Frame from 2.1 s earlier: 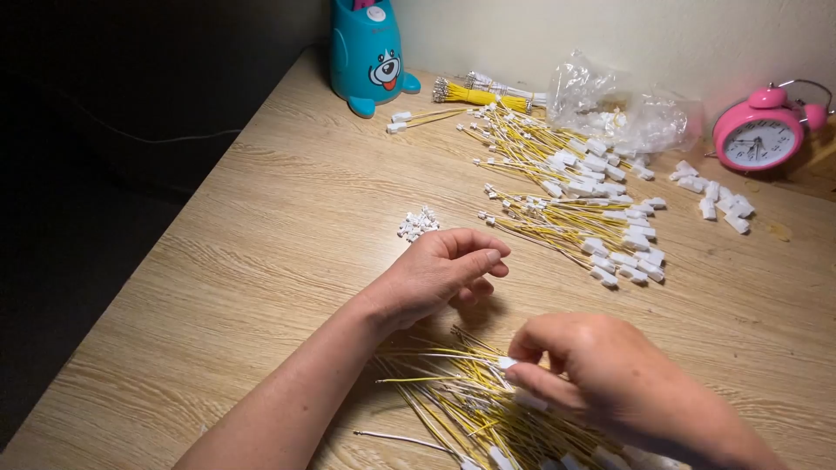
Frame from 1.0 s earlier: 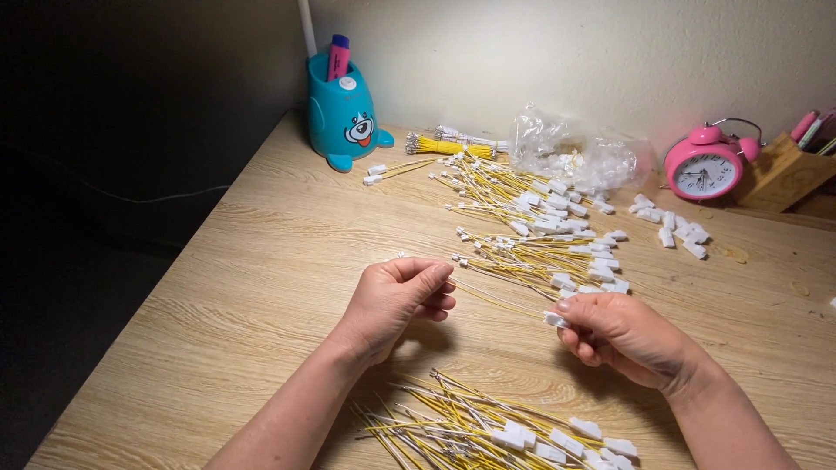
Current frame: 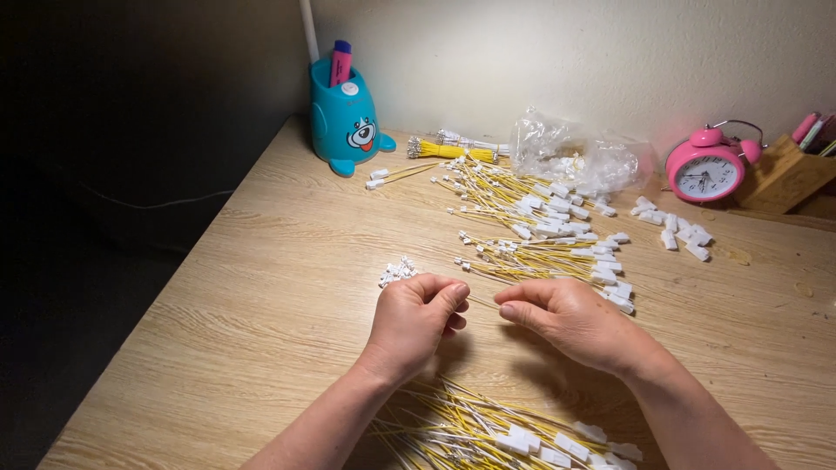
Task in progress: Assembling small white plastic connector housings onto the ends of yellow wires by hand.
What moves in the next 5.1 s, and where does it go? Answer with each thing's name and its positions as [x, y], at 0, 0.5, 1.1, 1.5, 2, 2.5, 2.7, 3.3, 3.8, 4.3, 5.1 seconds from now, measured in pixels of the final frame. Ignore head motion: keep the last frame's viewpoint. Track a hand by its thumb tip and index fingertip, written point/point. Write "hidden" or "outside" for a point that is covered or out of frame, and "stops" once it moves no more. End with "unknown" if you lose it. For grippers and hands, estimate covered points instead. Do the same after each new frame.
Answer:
yellow and white wire pair with plug: [485, 303] [473, 297] [458, 303] [458, 303] [458, 301] [459, 300] [458, 300] [469, 291] [469, 289] [471, 288] [480, 319]
left hand: [465, 286]/[467, 288] [473, 294]/[472, 303] [422, 279]/[421, 271] [420, 280]/[416, 280] [420, 286]/[420, 271] [414, 286]/[414, 278] [412, 284]/[412, 281] [449, 282]/[451, 272] [445, 282]/[453, 277] [447, 280]/[454, 283] [451, 288]/[456, 291]
right hand: [503, 307]/[489, 305] [473, 296]/[475, 312] [471, 312]/[467, 318] [471, 311]/[467, 317] [470, 316]/[466, 314] [471, 315]/[466, 313] [470, 316]/[465, 313] [482, 295]/[476, 295] [483, 293]/[478, 296] [485, 291]/[480, 297] [483, 297]/[481, 307]

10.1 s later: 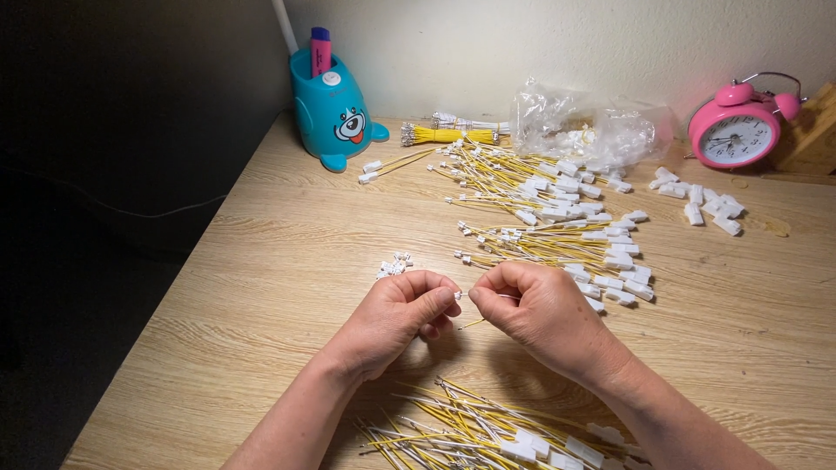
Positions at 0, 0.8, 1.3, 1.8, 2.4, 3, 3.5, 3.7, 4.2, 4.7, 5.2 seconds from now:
yellow and white wire pair with plug: [477, 321] [476, 323] [476, 321] [476, 317] [478, 311] [463, 284] [468, 287] [469, 285] [473, 290] stops
small white connector housing: [457, 295] [459, 293] [460, 290] [463, 289] [458, 284] [451, 275] [457, 281] [457, 281] [459, 287] stops
left hand: [455, 288]/[459, 293] [455, 286]/[460, 291] [456, 283]/[460, 286] [459, 286]/[462, 293] [454, 281]/[459, 292] [446, 273]/[450, 281] [454, 279]/[456, 286] [454, 279]/[456, 286] [456, 286]/[459, 293] stops
right hand: [475, 296]/[475, 299] [471, 295]/[469, 299] [473, 293]/[468, 294] [479, 292]/[475, 300] [474, 283]/[465, 280] [472, 292]/[471, 292] [469, 298]/[472, 298] [475, 289]/[481, 298] [480, 289]/[491, 298] stops

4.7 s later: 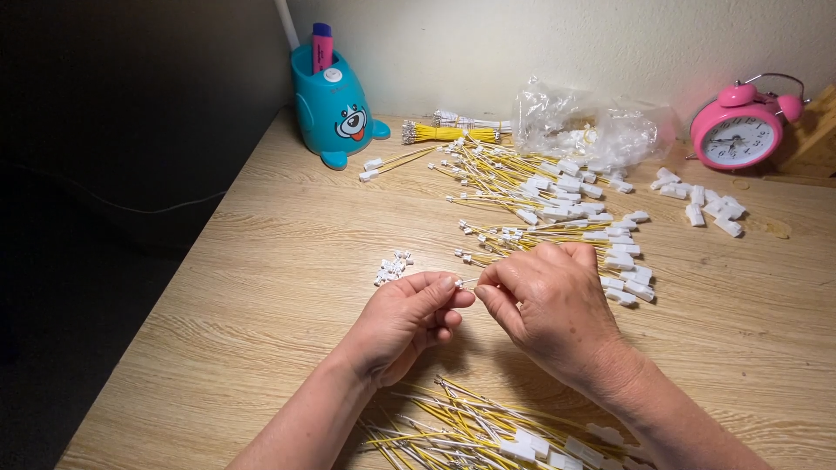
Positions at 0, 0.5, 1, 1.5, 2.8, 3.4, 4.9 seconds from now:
yellow and white wire pair with plug: hidden hidden hidden hidden [475, 440] [481, 327] [492, 302]
left hand: [454, 282]/[459, 287] [456, 285]/[460, 293] [457, 287]/[460, 293] [462, 290]/[466, 302] [459, 297]/[470, 286] [420, 254]/[463, 284] [425, 306]/[429, 321]
right hand: [478, 287]/[491, 295] [480, 286]/[494, 295] [481, 287]/[492, 296] [473, 288]/[489, 300] [525, 469]/[531, 445] [547, 330]/[552, 313] [551, 317]/[560, 309]

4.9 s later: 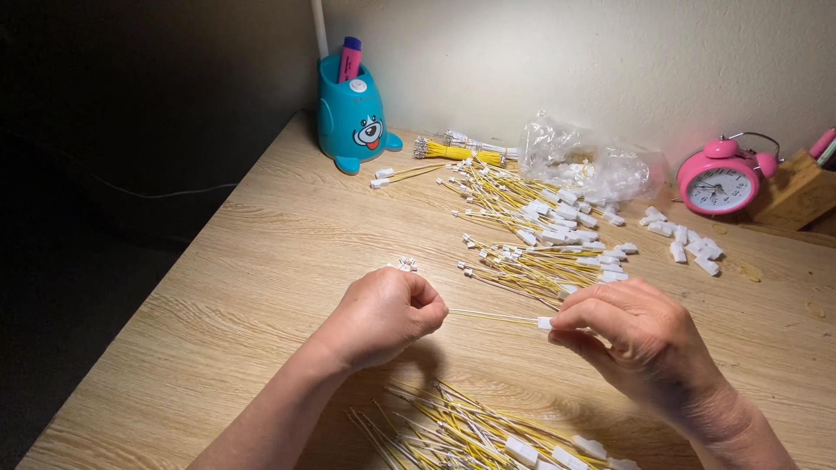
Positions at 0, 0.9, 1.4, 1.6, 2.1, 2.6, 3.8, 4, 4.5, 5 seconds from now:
yellow and white wire pair with plug: [496, 316] [452, 312] [453, 303] [452, 305] [450, 308] [451, 304] [457, 297] [457, 300] [461, 299] [464, 299]
left hand: [431, 315]/[433, 330] [443, 308]/[445, 306] [446, 306]/[445, 317] [448, 310]/[445, 311] [443, 304]/[443, 310] [388, 264]/[395, 262] [431, 272]/[428, 272] [436, 282]/[435, 279] [436, 281]/[444, 278] [438, 281]/[449, 285]
right hand: [552, 334]/[561, 328] [459, 313]/[463, 329] [463, 302]/[465, 319] [463, 306]/[464, 320] [460, 310]/[461, 322] [461, 307]/[464, 317] [467, 302]/[463, 305] [468, 304]/[464, 304] [472, 302]/[469, 301] [471, 301]/[472, 299]

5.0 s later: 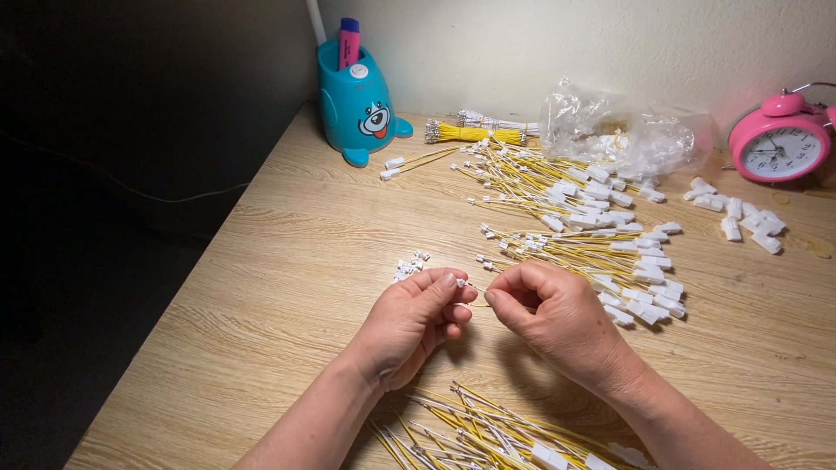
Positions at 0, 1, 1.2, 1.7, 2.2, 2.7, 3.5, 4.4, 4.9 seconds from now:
yellow and white wire pair with plug: [481, 294] [485, 295] [484, 297] [484, 297] [484, 303] [483, 310] [485, 324] [506, 312] [492, 315]
small white connector housing: [461, 283] [466, 286] [467, 288] [468, 291] [470, 293] [473, 295] [475, 307] stops
left hand: [452, 276]/[465, 278] [463, 291]/[465, 277] [465, 293]/[466, 279] [466, 291]/[470, 281] [468, 295]/[468, 280] [471, 297]/[465, 281] [473, 307]/[469, 276] [463, 299]/[454, 265] [468, 305]/[466, 270]
right hand: [488, 296]/[490, 293] [500, 291]/[501, 300] [497, 291]/[500, 299] [499, 287]/[500, 298] [492, 291]/[494, 296] [496, 292]/[498, 300] [515, 310]/[499, 316] [517, 292]/[519, 298] [502, 301]/[500, 306]

